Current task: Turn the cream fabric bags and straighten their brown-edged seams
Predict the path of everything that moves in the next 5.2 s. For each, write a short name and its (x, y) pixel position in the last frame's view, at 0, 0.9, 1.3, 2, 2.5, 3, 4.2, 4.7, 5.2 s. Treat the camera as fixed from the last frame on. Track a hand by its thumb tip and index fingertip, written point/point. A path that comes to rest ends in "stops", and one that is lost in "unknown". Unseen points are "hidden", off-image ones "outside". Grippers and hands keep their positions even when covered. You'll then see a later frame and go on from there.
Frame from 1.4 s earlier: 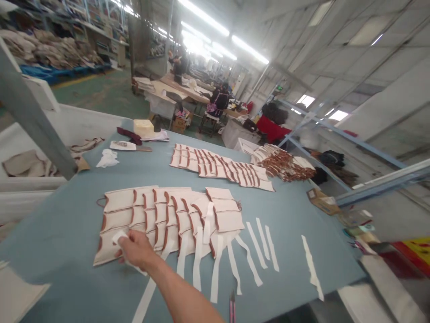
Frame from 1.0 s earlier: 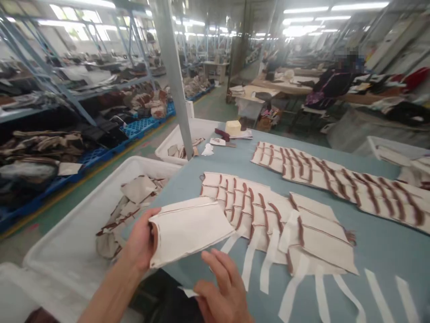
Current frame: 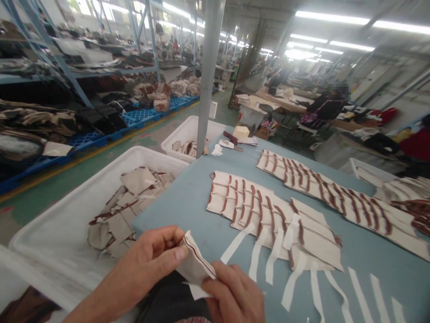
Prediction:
cream fabric bag with brown lining: (196, 263) (225, 270) (221, 288) (216, 308) (229, 312) (223, 299) (225, 314) (219, 301) (220, 297)
white fabric strip: (199, 292) (229, 307) outside outside outside (233, 321) (247, 298) (242, 290) (242, 287)
left hand: (192, 247)/(189, 260) (226, 257)/(217, 273) (224, 262)/(212, 285) (224, 268)/(215, 296) (232, 282)/(225, 313) (233, 278)/(220, 311) (237, 276)/(211, 296) (229, 271)/(208, 291) (228, 272)/(207, 291)
right hand: (214, 291)/(205, 288) (243, 310)/(230, 307) (243, 322)/(228, 321) outside outside outside (243, 292)/(244, 312) (234, 281)/(233, 297) (233, 279)/(235, 295)

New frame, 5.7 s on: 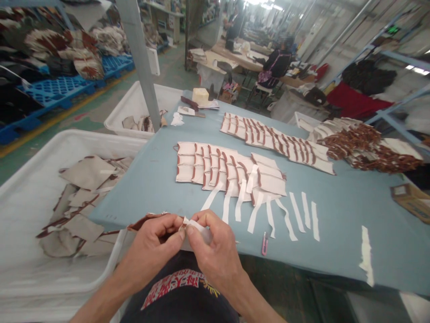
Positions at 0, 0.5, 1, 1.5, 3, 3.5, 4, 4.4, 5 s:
cream fabric bag with brown lining: (181, 239) (175, 237) (176, 251) (185, 265) (205, 271) (201, 259) (179, 282) (165, 298) outside
white fabric strip: (200, 231) (190, 242) (192, 262) (202, 267) (188, 283) (193, 286) (192, 299) (180, 319) outside
left hand: (186, 231)/(184, 244) (175, 234)/(180, 248) (173, 229)/(171, 246) (182, 231)/(188, 243) (172, 244)/(193, 252) (178, 251)/(194, 261) unknown
right hand: (191, 228)/(195, 239) (175, 230)/(193, 238) (182, 216)/(192, 235) (196, 223)/(192, 202) (191, 236)/(202, 251) (197, 236)/(212, 257) (182, 265)/(204, 256) (183, 274)/(195, 292) outside/(185, 297)

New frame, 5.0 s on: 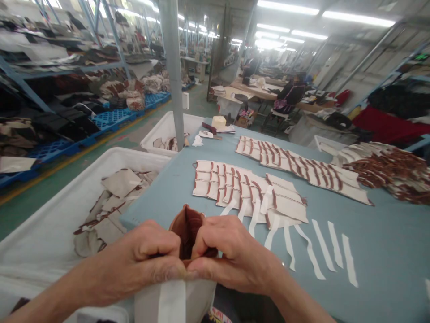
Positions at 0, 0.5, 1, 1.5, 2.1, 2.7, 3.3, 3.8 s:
cream fabric bag with brown lining: (188, 285) (196, 267) (179, 250) (191, 258) (200, 261) (203, 267) (213, 275) (214, 275)
white fabric strip: (172, 301) (152, 276) (136, 256) hidden hidden hidden hidden hidden
right hand: (179, 271)/(202, 270) (225, 248)/(210, 260) (204, 235)/(207, 244) (195, 233)/(213, 240) (201, 233)/(218, 237) (212, 236)/(222, 244) (217, 242)/(226, 250) (213, 241)/(225, 246)

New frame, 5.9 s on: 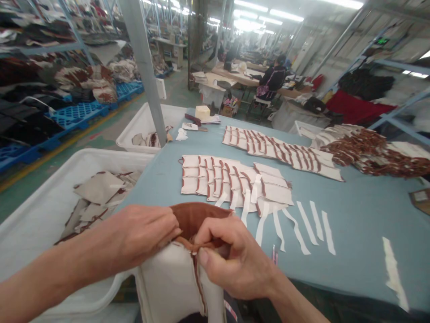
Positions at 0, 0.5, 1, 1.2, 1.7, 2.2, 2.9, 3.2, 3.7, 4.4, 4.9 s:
cream fabric bag with brown lining: (181, 274) (187, 273) (201, 266) (196, 264) (201, 281) (197, 296) (191, 303) (198, 305) (203, 309) (206, 304) (201, 292)
left hand: (168, 230)/(158, 252) (193, 246)/(173, 255) unknown
right hand: (203, 258)/(203, 266) (205, 245)/(204, 254) (224, 244)/(222, 244) (224, 243)/(222, 245) (200, 261)/(202, 246) (202, 264)/(208, 250) (205, 264)/(204, 262) (215, 265)/(213, 267) (212, 262)/(220, 274) (218, 260)/(216, 271) (209, 249)/(211, 257)

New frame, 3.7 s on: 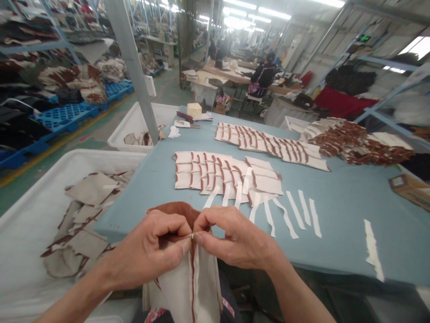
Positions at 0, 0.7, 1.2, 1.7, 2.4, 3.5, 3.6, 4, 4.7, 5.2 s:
cream fabric bag with brown lining: (188, 274) (192, 270) (187, 261) (184, 260) (187, 261) (189, 258) (190, 257) (194, 250) (181, 243) (190, 238)
left hand: (186, 240)/(173, 255) (182, 237)/(175, 258) (184, 229)/(169, 242) (188, 220)/(177, 243) (181, 223)/(173, 239) (174, 220)/(170, 235) (176, 221)/(171, 237) (173, 217)/(168, 234) (183, 214)/(170, 222) (175, 213)/(175, 229)
right hand: (198, 237)/(204, 245) (203, 235)/(201, 244) (195, 227)/(197, 233) (197, 226)/(200, 231) (194, 221)/(196, 231) (193, 229)/(203, 229) (195, 228)/(203, 233) (192, 221)/(202, 232) (189, 215)/(193, 223) (193, 219)/(198, 219)

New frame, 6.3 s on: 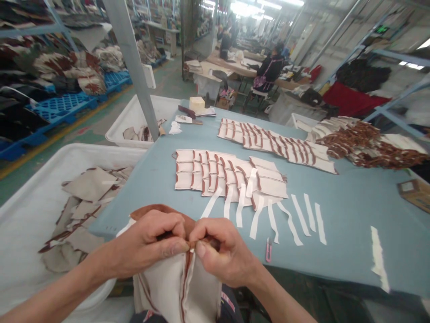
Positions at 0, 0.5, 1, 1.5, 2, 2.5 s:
cream fabric bag with brown lining: (178, 276) (195, 277) (185, 281) (207, 289) (205, 292) (200, 295)
left hand: (187, 242)/(168, 252) (188, 260)/(156, 284) (157, 247)/(158, 262) (187, 253)/(183, 273) (206, 250)/(191, 266) (204, 261)/(193, 272)
right hand: (199, 249)/(195, 256) (208, 250)/(207, 254) (215, 258)/(224, 268) (199, 267)/(210, 271) (210, 252)/(221, 262) (211, 257)/(218, 265)

